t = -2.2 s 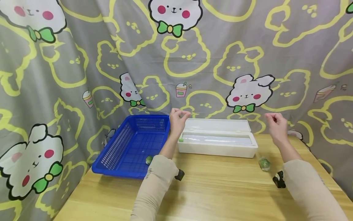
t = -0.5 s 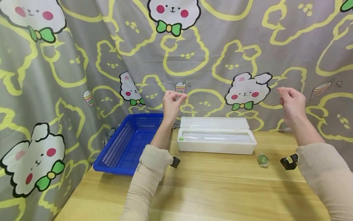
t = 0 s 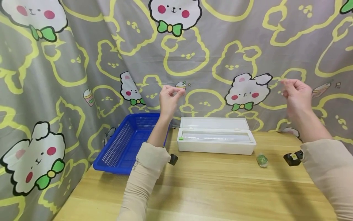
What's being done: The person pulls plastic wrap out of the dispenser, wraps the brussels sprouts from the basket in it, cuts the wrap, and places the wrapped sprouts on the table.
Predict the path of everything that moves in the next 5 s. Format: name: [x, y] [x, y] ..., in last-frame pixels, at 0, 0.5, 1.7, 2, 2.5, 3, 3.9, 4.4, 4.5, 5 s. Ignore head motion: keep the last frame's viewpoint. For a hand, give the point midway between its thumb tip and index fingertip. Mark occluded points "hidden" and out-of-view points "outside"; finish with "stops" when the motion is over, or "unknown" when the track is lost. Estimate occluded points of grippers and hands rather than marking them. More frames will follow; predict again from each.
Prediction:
clear plastic wrap sheet: [226, 110] [227, 108] [224, 171] [222, 177] [221, 179] [220, 180] stops
left hand: [184, 90] [183, 89] [183, 195] [185, 205] [185, 208] [186, 198] [182, 198] [178, 191] [176, 187] [157, 163]
right hand: [287, 80] [294, 78] [289, 206] [277, 218] [269, 220] [267, 211] [263, 207] stops

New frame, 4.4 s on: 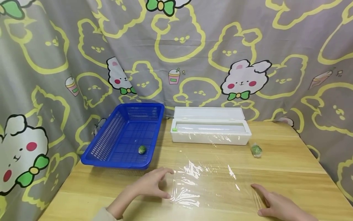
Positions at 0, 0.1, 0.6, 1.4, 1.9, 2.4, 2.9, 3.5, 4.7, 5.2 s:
green brussels sprout: [142, 150] [142, 150] [142, 150] [142, 150] [142, 149] [142, 148] [145, 139] [164, 137] [204, 170] [208, 177]
left hand: [172, 186] [169, 182] [149, 159] [142, 152] [144, 151] [144, 151] [147, 140] [167, 139] [206, 173] [211, 181]

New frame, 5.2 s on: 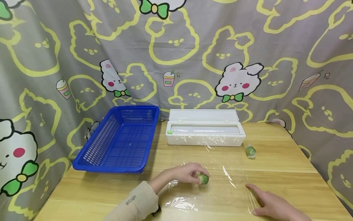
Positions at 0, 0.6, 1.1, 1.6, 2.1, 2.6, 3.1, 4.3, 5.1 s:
left hand: [206, 182] [207, 188] [208, 188] [203, 185] [174, 206] [172, 203] [170, 183] [174, 178] [172, 185]
right hand: [251, 201] [251, 200] [251, 201] [251, 200] [252, 203] [251, 210] [250, 192] [245, 187] [246, 190]

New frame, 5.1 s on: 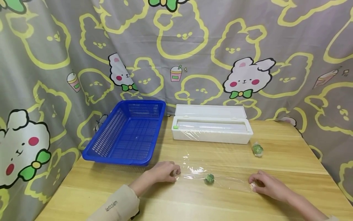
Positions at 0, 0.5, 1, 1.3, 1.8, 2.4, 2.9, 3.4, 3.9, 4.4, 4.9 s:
clear plastic wrap sheet: [214, 168] [215, 168] [216, 167] [216, 162] [213, 158] [212, 157] [213, 154] [210, 152] [209, 150] [209, 147] [206, 148]
green brussels sprout: [210, 179] [210, 179] [210, 179] [211, 177] [210, 177] [210, 174] [209, 170] [207, 166] [208, 162] [207, 158] [207, 154]
left hand: [176, 179] [204, 180] [209, 180] [209, 180] [209, 180] [209, 173] [208, 171] [207, 165] [207, 164] [207, 159] [207, 155]
right hand: [252, 188] [252, 190] [253, 189] [238, 181] [213, 181] [212, 175] [212, 170] [209, 168] [210, 162] [210, 161] [209, 153]

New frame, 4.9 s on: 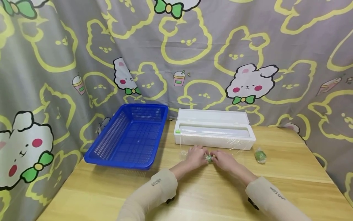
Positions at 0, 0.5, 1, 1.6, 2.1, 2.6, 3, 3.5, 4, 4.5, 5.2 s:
clear plastic wrap sheet: [210, 153] [209, 152] [203, 151] [202, 151] [213, 155] stops
small green slide cutter: [178, 131] [178, 131] [178, 131] [178, 131] [178, 131] [177, 131] [177, 130] [184, 132] [250, 136] hidden hidden
left hand: [209, 160] [208, 155] [191, 132] [181, 131] [181, 131] [180, 133] [179, 133] [181, 132] [181, 132] [182, 131] [184, 135]
right hand: [212, 158] [211, 155] [211, 152] [211, 154] [206, 149] [181, 140] [178, 138] [186, 137] [252, 140] [246, 138] [246, 141]

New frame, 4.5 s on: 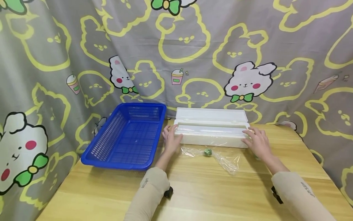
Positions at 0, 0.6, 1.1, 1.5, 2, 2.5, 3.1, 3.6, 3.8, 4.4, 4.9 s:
clear plastic wrap sheet: [212, 155] [212, 155] [212, 156] [212, 156] [213, 156] [214, 156] [214, 157] [212, 157] [211, 156] [220, 168] [213, 184]
green brussels sprout: [208, 152] [208, 152] [208, 152] [208, 152] [207, 153] [208, 154] [208, 155] [208, 155] [209, 155] [209, 156] [211, 166]
left hand: [181, 130] [183, 134] [182, 142] [180, 145] [185, 148] [186, 152] [186, 151] [203, 157] [206, 157] [210, 159] [213, 171]
right hand: [244, 136] [245, 140] [243, 151] [242, 156] [239, 159] [241, 163] [239, 162] [216, 150] [210, 152] [210, 157] [215, 172]

